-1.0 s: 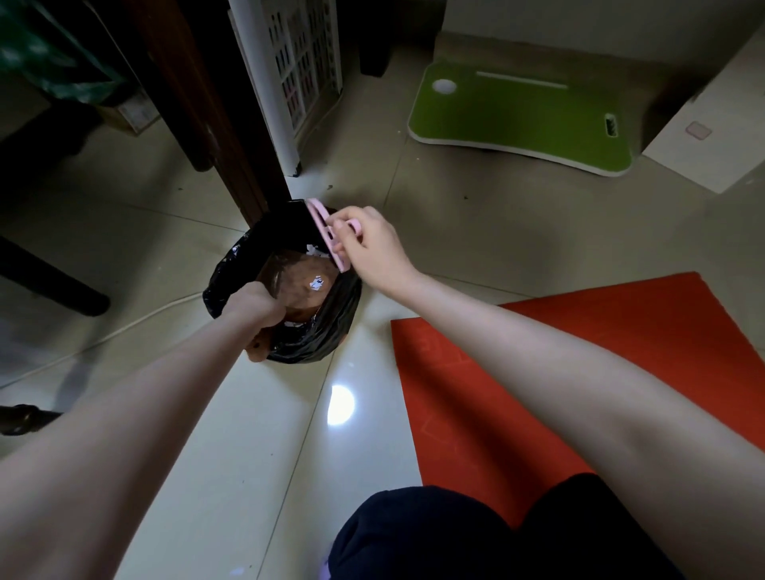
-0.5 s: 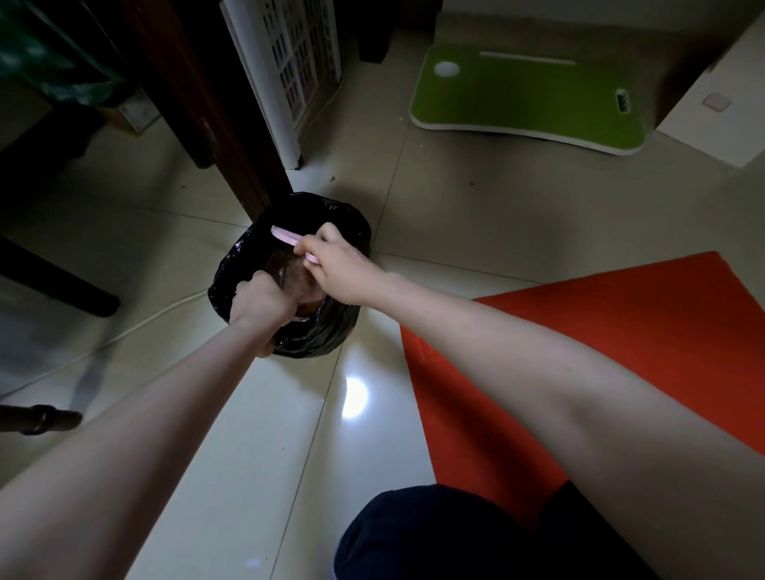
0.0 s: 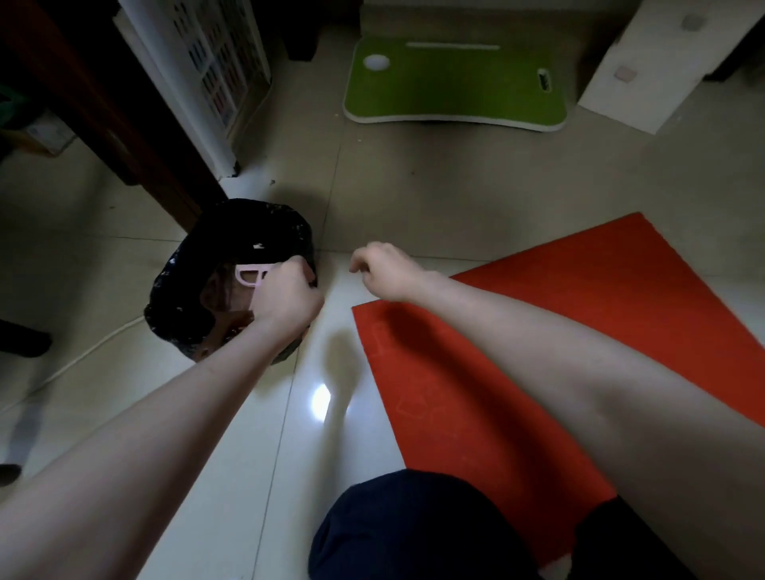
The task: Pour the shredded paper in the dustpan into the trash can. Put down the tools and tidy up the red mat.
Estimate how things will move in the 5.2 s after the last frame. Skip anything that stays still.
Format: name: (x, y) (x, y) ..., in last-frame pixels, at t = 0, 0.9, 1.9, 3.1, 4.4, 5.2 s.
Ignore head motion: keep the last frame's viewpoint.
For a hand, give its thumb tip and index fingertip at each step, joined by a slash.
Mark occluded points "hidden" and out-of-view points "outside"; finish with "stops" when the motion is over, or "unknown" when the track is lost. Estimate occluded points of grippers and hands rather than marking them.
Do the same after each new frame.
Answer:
red patterned mat: (550, 359) (615, 399) (604, 404) (590, 399) (581, 396) (576, 404)
left hand: (301, 288)/(309, 274) (395, 360)/(390, 363) (403, 336)/(388, 335) (452, 339)/(426, 292) (425, 306)/(399, 262) (441, 414)/(443, 337)
right hand: (375, 272)/(354, 271) (519, 425)/(516, 349) (511, 414)/(523, 345) (517, 386)/(543, 323) (495, 355)/(488, 292) (496, 356)/(500, 308)

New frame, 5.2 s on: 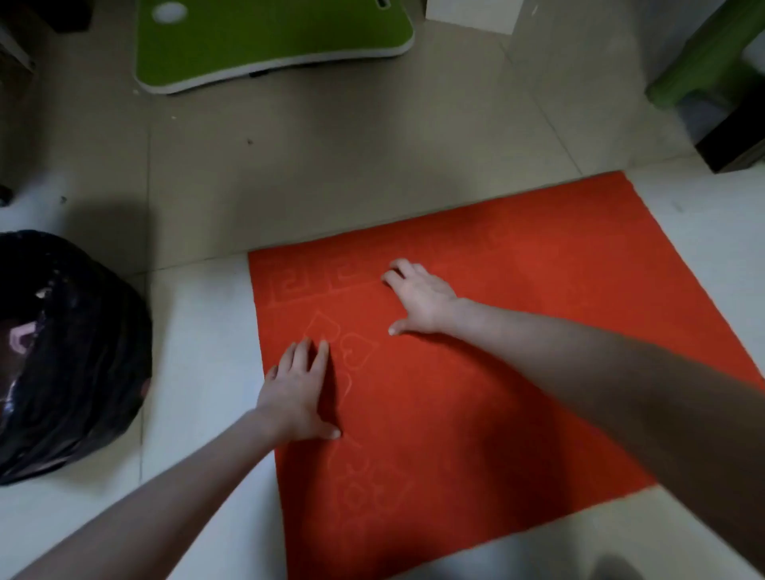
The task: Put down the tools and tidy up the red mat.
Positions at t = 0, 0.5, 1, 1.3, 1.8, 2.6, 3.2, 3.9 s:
right hand: (389, 337)/(382, 277) (411, 422)/(379, 371) (420, 448)/(378, 373) (469, 464)/(433, 391) (702, 406)/(761, 417) (587, 200)/(606, 183) (428, 301)/(445, 246) (428, 306)/(439, 244)

